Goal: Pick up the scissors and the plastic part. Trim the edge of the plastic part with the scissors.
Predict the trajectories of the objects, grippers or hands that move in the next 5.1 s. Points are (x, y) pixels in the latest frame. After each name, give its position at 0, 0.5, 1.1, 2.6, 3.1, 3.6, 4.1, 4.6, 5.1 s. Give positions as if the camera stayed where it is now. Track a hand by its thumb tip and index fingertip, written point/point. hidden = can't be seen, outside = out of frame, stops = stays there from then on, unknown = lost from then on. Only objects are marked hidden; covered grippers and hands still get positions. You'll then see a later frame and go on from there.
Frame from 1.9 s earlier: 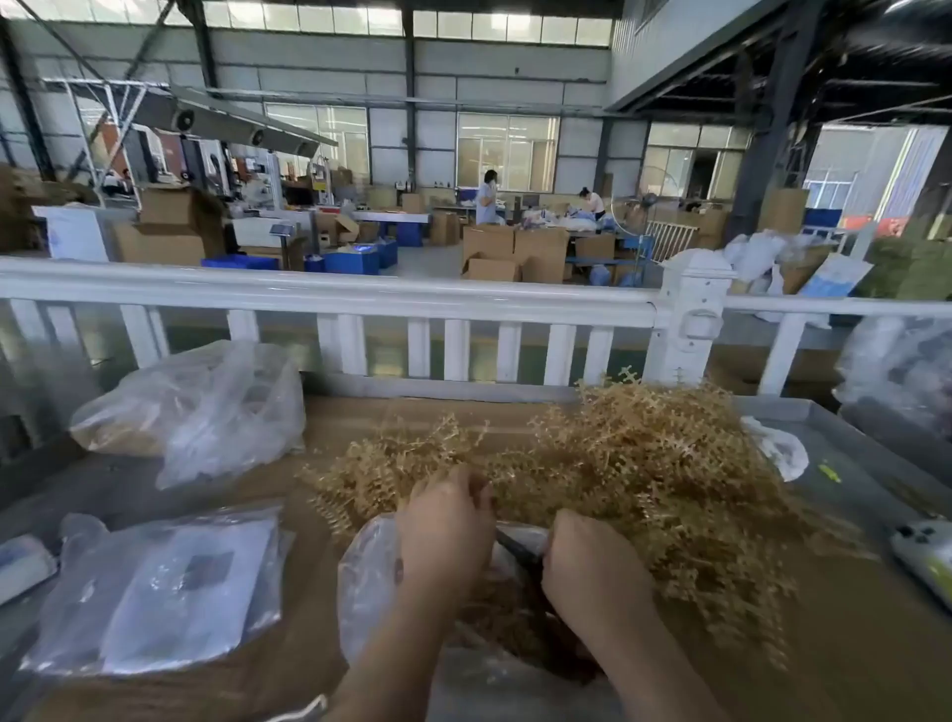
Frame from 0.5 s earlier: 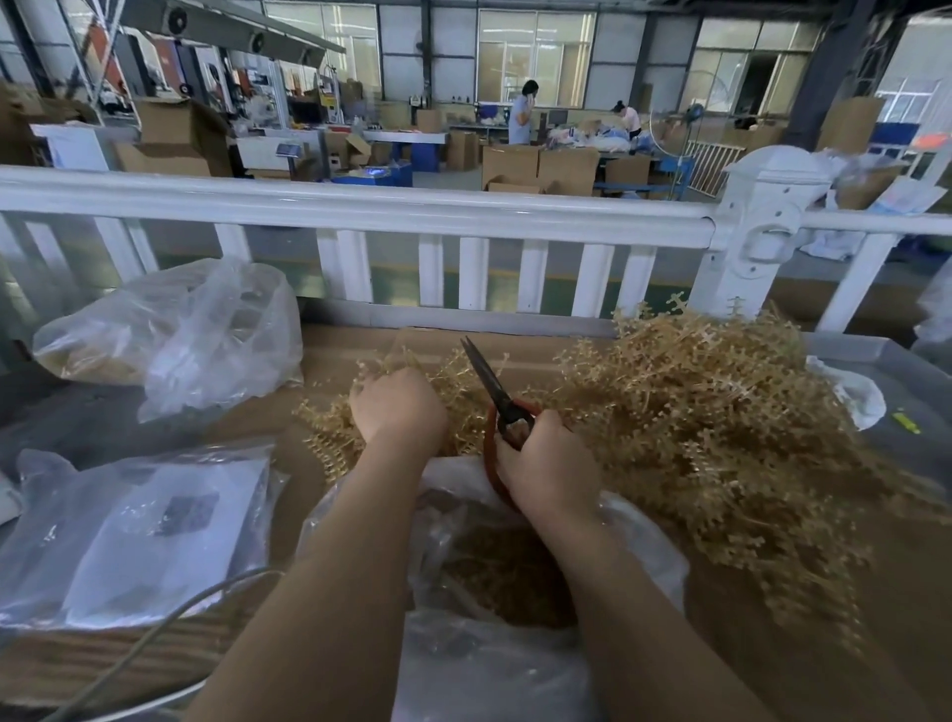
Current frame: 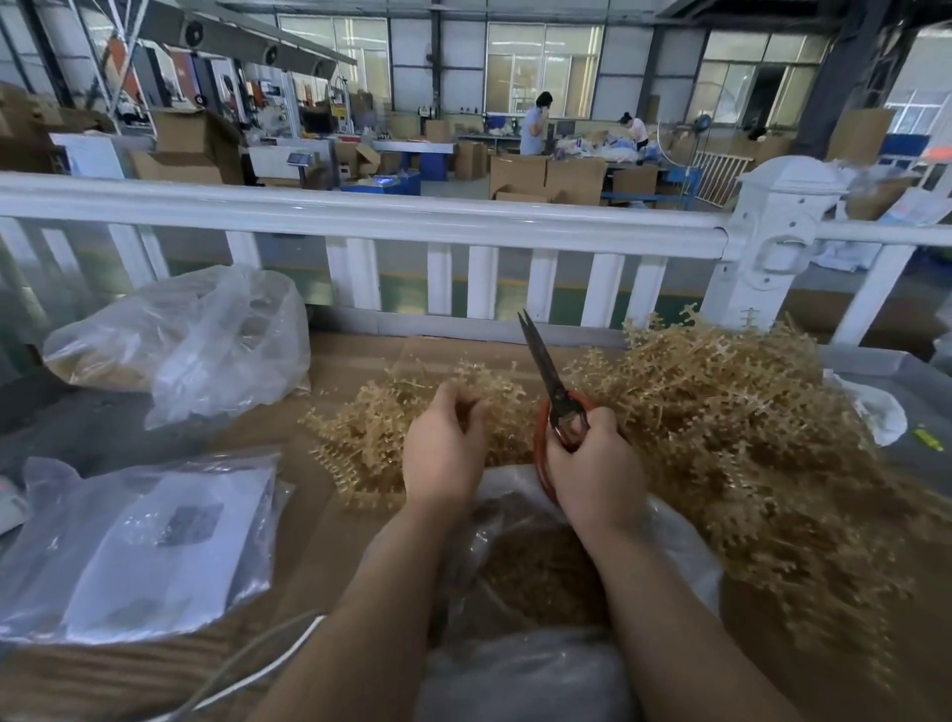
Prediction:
red-handled scissors: (562, 403) (585, 387) (621, 394) (571, 411) (571, 386) (559, 372) (617, 355) (637, 352) (607, 358)
golden plastic sprig: (470, 405) (522, 421) (536, 433) (535, 451) (534, 407) (525, 396) (545, 394) (552, 390) (542, 397)
left hand: (481, 397)/(476, 406) (515, 419)/(510, 415) (551, 441)/(529, 427) (540, 448)/(534, 461) (544, 409)/(542, 411) (522, 386)/(527, 393) (545, 391)/(548, 390) (547, 411)/(548, 398) (555, 392)/(554, 377)
right hand: (550, 422)/(576, 432) (547, 403)/(547, 412) (558, 421)/(577, 415) (542, 426)/(546, 448) (540, 400)/(552, 413) (531, 389)/(551, 393) (560, 404)/(587, 395) (578, 397)/(601, 391) (551, 404)/(581, 401)

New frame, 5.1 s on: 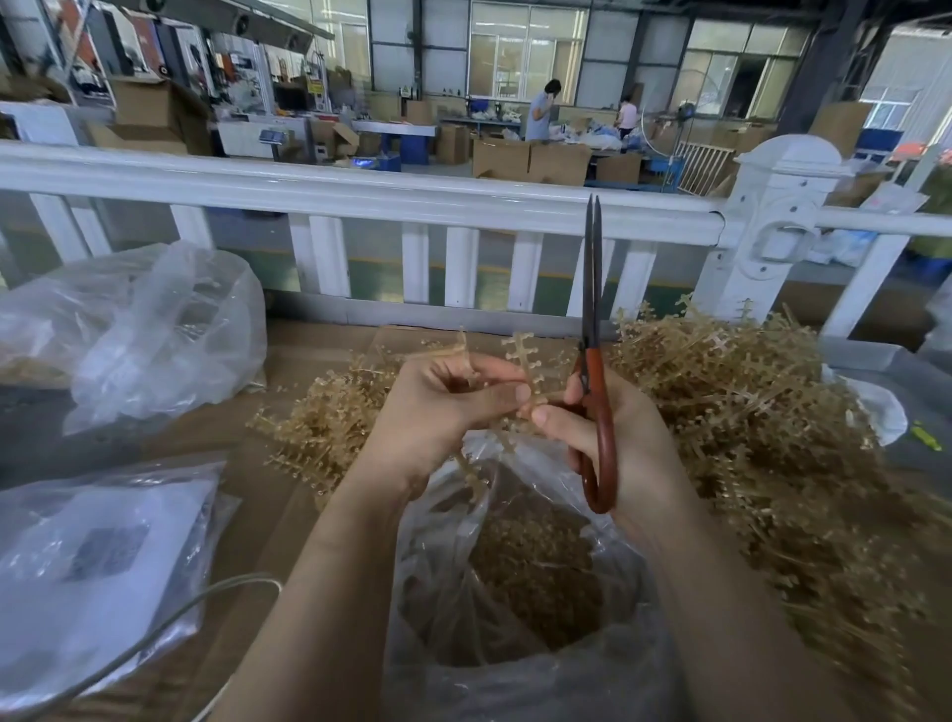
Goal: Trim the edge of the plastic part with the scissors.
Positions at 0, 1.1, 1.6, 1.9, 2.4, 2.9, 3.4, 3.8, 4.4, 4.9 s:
red-handled scissors: (592, 354) (580, 355) (539, 406) (543, 383) (531, 434) (546, 435) (527, 441) (554, 419) (540, 423) (536, 454)
golden plastic sprig: (516, 399) (504, 434) (503, 459) (498, 445) (485, 460) (479, 463) (482, 470) (508, 448) (489, 458) (475, 471)
clear plastic bag of golden trimmings: (528, 584) (528, 584) (521, 578) (521, 578) (519, 596) (521, 580) (508, 548) (499, 510) (505, 533) (492, 538)
left hand: (532, 395)/(531, 377) (522, 411)/(525, 405) (494, 437)/(496, 447) (499, 411)/(502, 428) (494, 420)/(506, 436) (490, 419)/(481, 437) (481, 445)/(501, 452) (503, 418)/(509, 435) (489, 428)/(492, 456) (483, 436)/(478, 452)
right hand: (527, 407)/(561, 403) (520, 404)/(552, 398) (513, 425)/(537, 436) (506, 411)/(534, 414) (493, 458)/(527, 457) (509, 466)/(545, 465) (493, 461)/(522, 467) (520, 432)/(555, 441) (504, 446)/(544, 452) (501, 481)/(532, 456)

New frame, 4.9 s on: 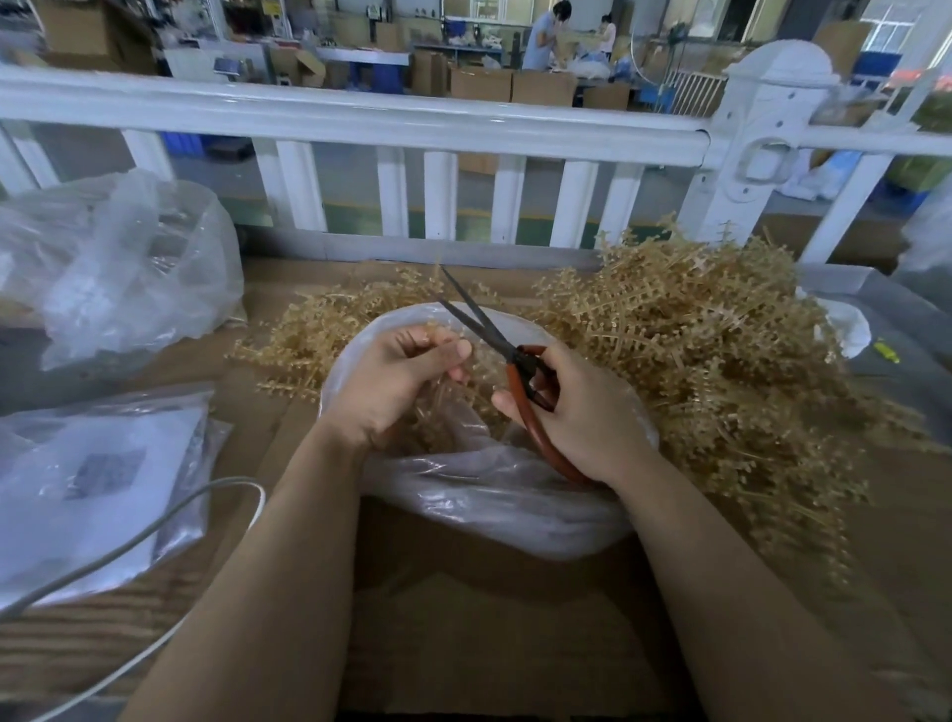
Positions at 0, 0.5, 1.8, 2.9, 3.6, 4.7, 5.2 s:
red-handled scissors: (522, 366) (533, 348) (533, 347) (526, 361) (517, 374) stops
golden plastic sprig: (464, 381) (469, 381) (475, 372) (455, 378) (444, 379) stops
left hand: (471, 348)/(466, 363) (478, 366)/(473, 380) (478, 347)/(480, 370) (473, 353)/(477, 338) (466, 355)/(466, 336) (465, 356)/(468, 348) (463, 360)/(468, 348)
right hand: (489, 390)/(519, 371) (498, 368)/(531, 375) (506, 379)/(508, 369) (493, 399)/(517, 376) (487, 419)/(514, 380) (496, 413)/(522, 388) (490, 411)/(515, 377)

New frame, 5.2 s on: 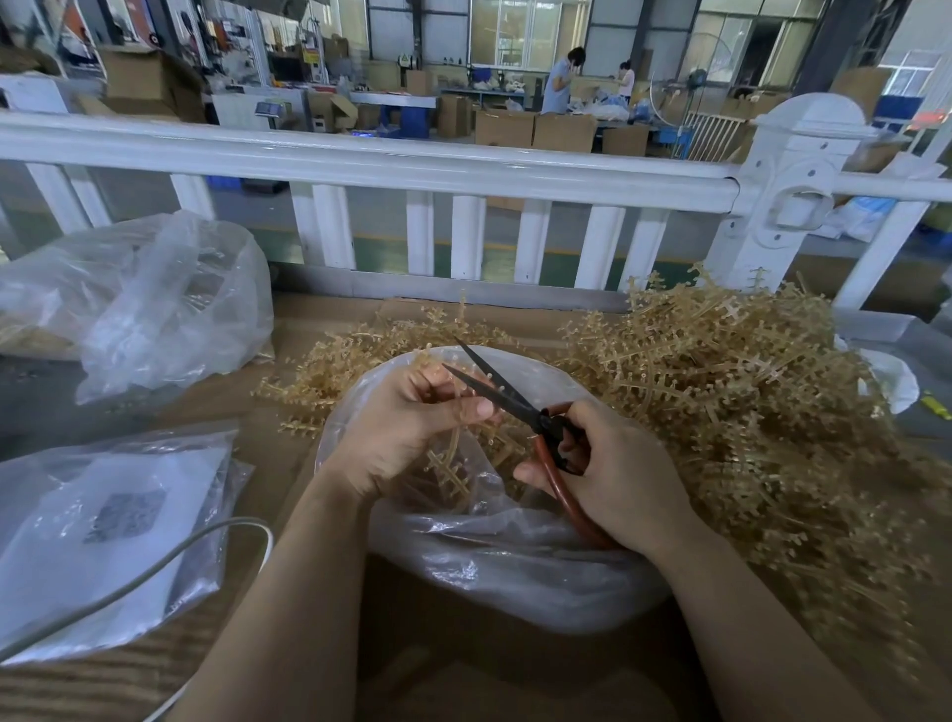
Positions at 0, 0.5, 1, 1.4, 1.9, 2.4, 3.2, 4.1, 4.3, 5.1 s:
left hand: (490, 410)/(495, 397) (489, 405)/(491, 401) (498, 416)/(504, 400) (479, 392)/(488, 394) (488, 407)/(491, 401) (477, 395)/(492, 393) (482, 410)/(460, 384) (471, 398)/(476, 378) (469, 401)/(463, 389) (478, 403)/(474, 398)

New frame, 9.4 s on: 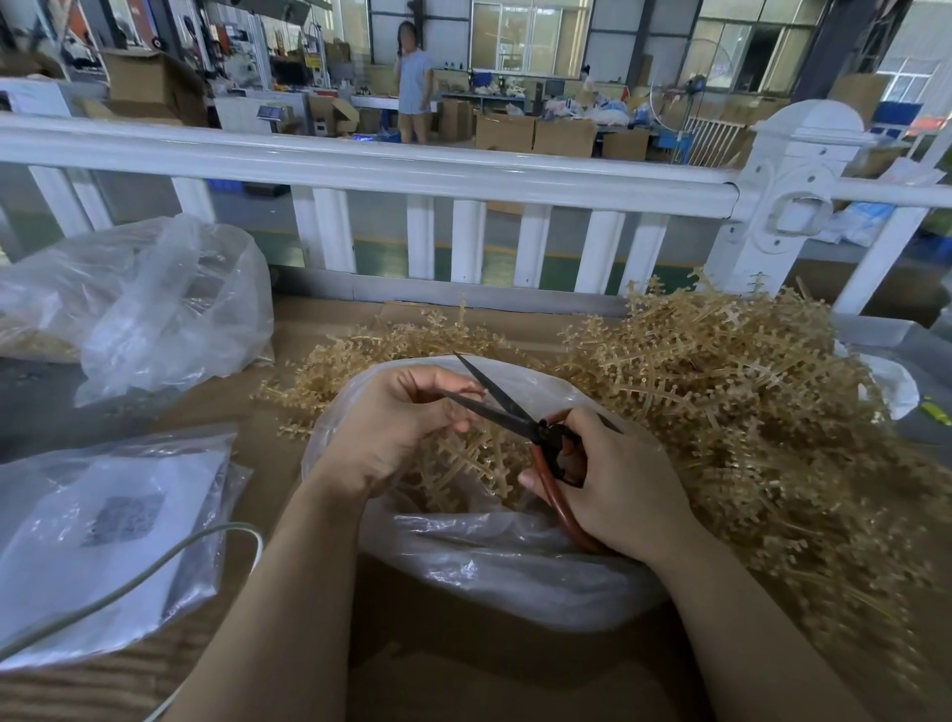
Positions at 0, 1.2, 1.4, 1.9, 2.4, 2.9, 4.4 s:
red-handled scissors: (544, 435) (541, 434) (542, 435) (540, 439) (540, 437) (544, 435) (563, 409)
golden plastic sprig: (469, 453) (470, 453) (472, 454) (475, 461) (477, 460) (481, 457) (479, 416)
left hand: (468, 416)/(476, 398) (479, 419)/(487, 406) (480, 419)/(488, 409) (482, 429)/(488, 420) (486, 433)/(492, 421) (489, 430)/(494, 418) (477, 379)/(474, 377)
right hand: (520, 474)/(545, 435) (515, 465)/(548, 427) (524, 459)/(550, 430) (518, 467)/(553, 440) (510, 471)/(554, 438) (517, 467)/(561, 442) (533, 443)/(555, 440)

